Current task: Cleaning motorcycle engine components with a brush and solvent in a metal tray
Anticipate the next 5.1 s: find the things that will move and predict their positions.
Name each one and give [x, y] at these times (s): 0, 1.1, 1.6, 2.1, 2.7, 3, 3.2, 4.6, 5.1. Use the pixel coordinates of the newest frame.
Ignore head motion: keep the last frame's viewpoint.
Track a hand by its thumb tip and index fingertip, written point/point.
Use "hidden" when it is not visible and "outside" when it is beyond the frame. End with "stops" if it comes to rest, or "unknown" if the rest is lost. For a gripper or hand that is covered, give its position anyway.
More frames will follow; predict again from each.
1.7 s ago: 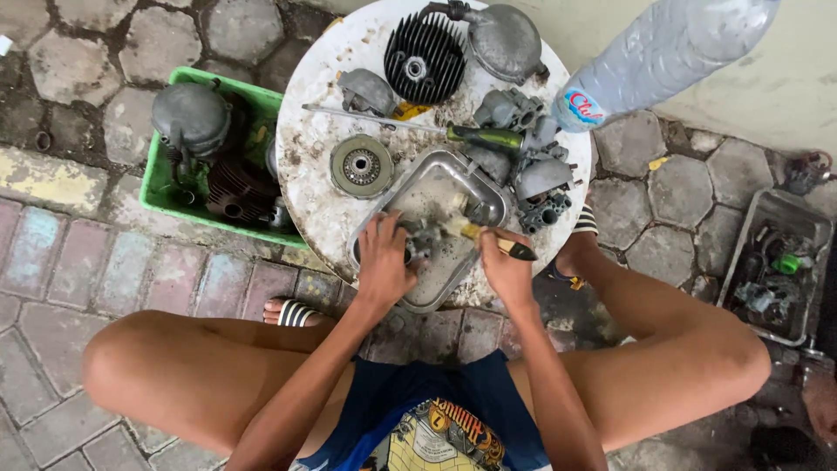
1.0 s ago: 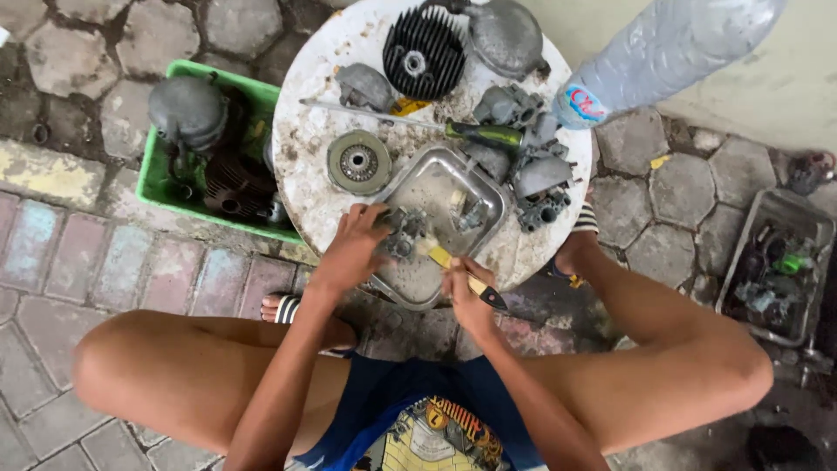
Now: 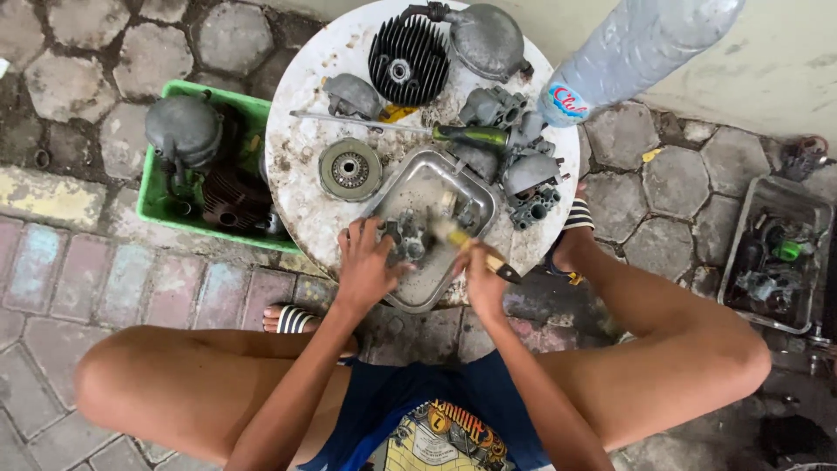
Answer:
paintbrush with yellow band and black-tipped handle: [476, 250] [469, 264] [472, 275] [467, 273] [439, 294] [439, 283] [449, 286] [467, 248] [462, 250]
left hand: [414, 265]/[390, 248] [411, 271]/[390, 252] [400, 266]/[392, 258] [397, 263]/[389, 249] [410, 261]/[404, 245] [412, 263]/[404, 245] [414, 259]/[404, 248] [419, 263]/[405, 212] [429, 247]/[396, 210]
right hand: [467, 247]/[450, 266] [465, 262]/[453, 272] [465, 268]/[457, 275] [473, 270]/[456, 283] [436, 277]/[444, 289] [433, 282]/[437, 289] [443, 279]/[439, 295] [467, 244]/[452, 256] [462, 250]/[452, 259]

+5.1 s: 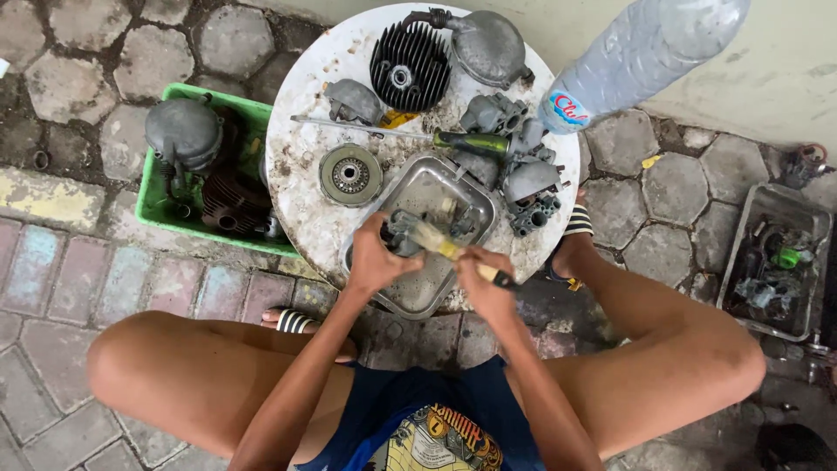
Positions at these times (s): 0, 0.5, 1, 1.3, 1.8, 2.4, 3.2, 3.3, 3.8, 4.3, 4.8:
paintbrush with yellow band and black-tipped handle: [462, 256] [464, 249] [468, 246] [452, 250] [449, 257] [456, 251] [430, 275] [444, 267] [453, 263] stops
grey metal carburetor body: [403, 234] [395, 235] [384, 233] [391, 239] [391, 239] [398, 245] [398, 229] [394, 229] [383, 228] [382, 226] [389, 237]
left hand: [429, 253]/[396, 216] [417, 247]/[403, 234] [376, 213]/[383, 222] [379, 211]/[389, 220] [382, 211]/[396, 221] [387, 212]/[401, 226] [377, 204]/[405, 212] [373, 210]/[399, 218] [359, 210]/[387, 213] [351, 215]/[385, 212] [405, 237]/[379, 232]
right hand: [461, 256]/[451, 266] [471, 246]/[458, 250] [474, 238]/[456, 254] [453, 242]/[440, 260] [437, 248]/[450, 277] [441, 243]/[460, 275] [426, 269]/[428, 289] [443, 260]/[446, 277] [451, 252]/[452, 279] [456, 249]/[450, 280] [448, 246]/[442, 273]

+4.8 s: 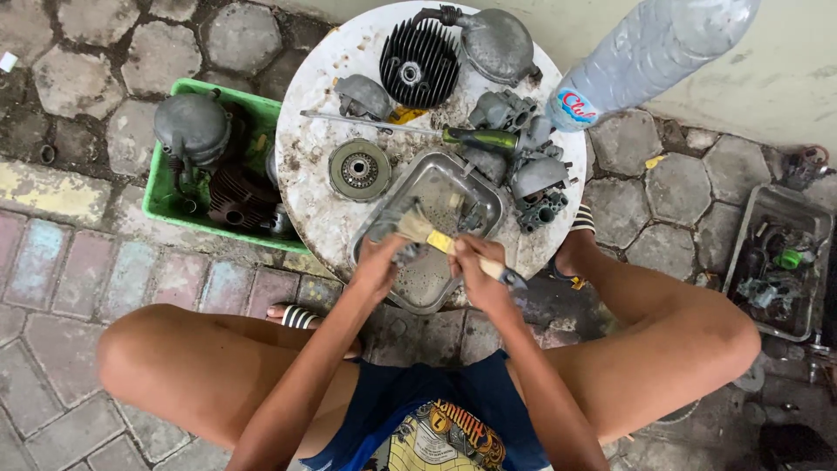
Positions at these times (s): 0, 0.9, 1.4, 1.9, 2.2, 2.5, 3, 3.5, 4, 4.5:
paintbrush with yellow band and black-tipped handle: [460, 253] [472, 246] [476, 247] [457, 265] [462, 263] [457, 266] [492, 234] [478, 248] [489, 235] [462, 215]
grey metal carburetor body: [396, 233] [413, 242] [417, 244] [415, 246] [408, 250] [413, 252] [426, 253] [438, 254] [446, 250] [439, 255]
left hand: [414, 232]/[386, 228] [425, 272]/[403, 224] [415, 276]/[416, 230] [408, 282]/[412, 228] [414, 284]/[412, 232] [420, 278]/[414, 235] [433, 284]/[432, 231] [447, 282]/[453, 231] [459, 271]/[457, 233] [437, 285]/[448, 232]
right hand: [457, 241]/[450, 268] [474, 228]/[462, 261] [468, 245]/[464, 256] [443, 260]/[439, 272] [458, 252]/[449, 277] [454, 257]/[445, 276] [500, 231]/[476, 240] [484, 248]/[467, 246] [497, 231]/[467, 239] [471, 195]/[440, 216]

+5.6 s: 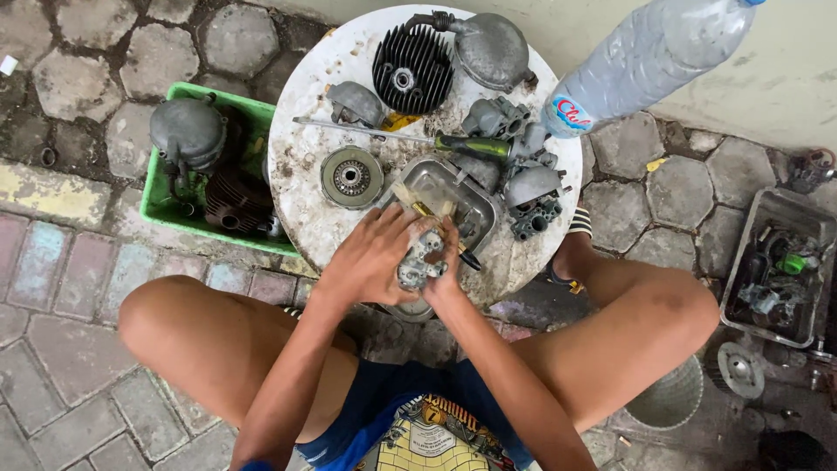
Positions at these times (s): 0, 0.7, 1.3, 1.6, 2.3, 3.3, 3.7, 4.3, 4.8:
paintbrush with yellow band and black-tipped handle: [435, 224] [438, 231] [489, 239] [449, 274] [433, 279] [450, 252] [466, 240] [421, 265] [421, 265]
grey metal carburetor body: [421, 258] [400, 253] [377, 238] [386, 238] [394, 240] [397, 252] [403, 253] [393, 243] [399, 245]
left hand: [423, 303]/[409, 235] [409, 300]/[412, 215] [366, 250]/[390, 201] [368, 215]/[397, 198] [373, 210]/[402, 225] [375, 216]/[401, 230] [400, 225]/[399, 233] [375, 209]/[390, 224] [382, 219]/[393, 231]
right hand: [438, 215]/[411, 222] [453, 220]/[428, 230] [501, 231]/[468, 237] [447, 268]/[433, 285] [425, 272]/[424, 290] [446, 246]/[445, 278] [457, 228]/[447, 238] [389, 298]/[423, 215] [387, 277]/[411, 220]

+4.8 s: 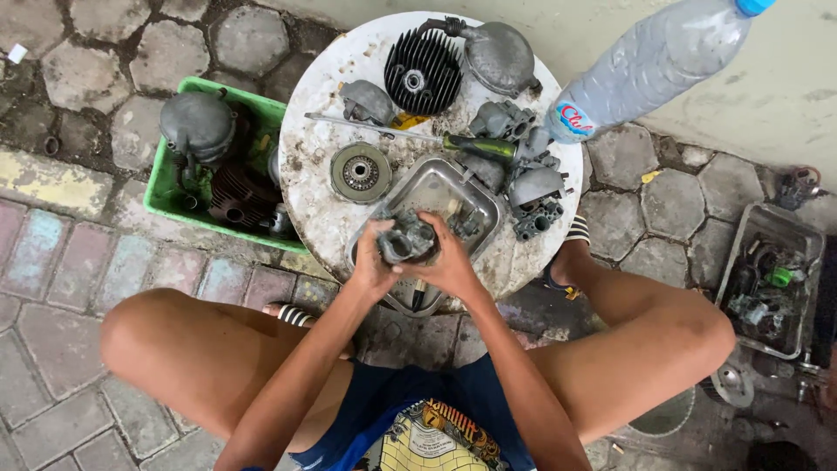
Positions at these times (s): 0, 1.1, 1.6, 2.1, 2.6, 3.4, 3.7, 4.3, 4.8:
grey metal carburetor body: [407, 238] [394, 249] [393, 242] [400, 248] [400, 248] [387, 250] stops
small grey carburetor piece with cream end: [463, 218] [463, 218] [466, 219] [459, 225] [422, 228] [396, 265] [392, 261] [387, 266] [381, 268]
left hand: [392, 212]/[401, 225] [393, 248]/[377, 260] [410, 238]/[397, 243] [423, 239]/[414, 218] [410, 235]/[413, 212] [386, 281]/[387, 260] [397, 287]/[394, 269] [389, 282]/[392, 265] [367, 274]/[362, 273]
right hand: [393, 270]/[418, 216] [406, 273]/[394, 220] [457, 237]/[476, 208] [447, 240]/[465, 216] [419, 246]/[435, 207] [389, 273]/[394, 257] [377, 263]/[391, 262] [399, 277]/[390, 254] [392, 282]/[387, 267]

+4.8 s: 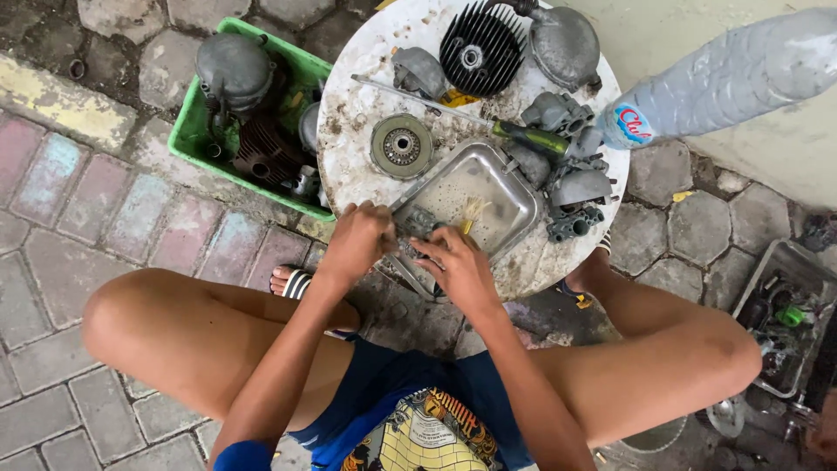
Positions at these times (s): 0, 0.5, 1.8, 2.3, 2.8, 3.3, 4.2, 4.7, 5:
paintbrush with yellow band and black-tipped handle: [463, 233] [463, 233] [463, 233] [463, 233] [456, 247] [462, 246] [440, 239] stops
grey metal carburetor body: [415, 232] [419, 237] [435, 208] [404, 199] [409, 202] [409, 200] [420, 207] stops
left hand: [392, 251]/[388, 248] [413, 266]/[417, 209] [458, 201]/[425, 181] [392, 180]/[397, 186] [400, 181]/[405, 187] [396, 179]/[401, 181] [410, 185]/[414, 190] [408, 183]/[426, 191] [394, 174]/[427, 187]
right hand: [418, 262]/[415, 247] [422, 260]/[428, 207] [427, 234]/[459, 190] [404, 247]/[428, 217] [427, 235]/[458, 209] [462, 235]/[499, 213] [481, 220]/[477, 205] stops

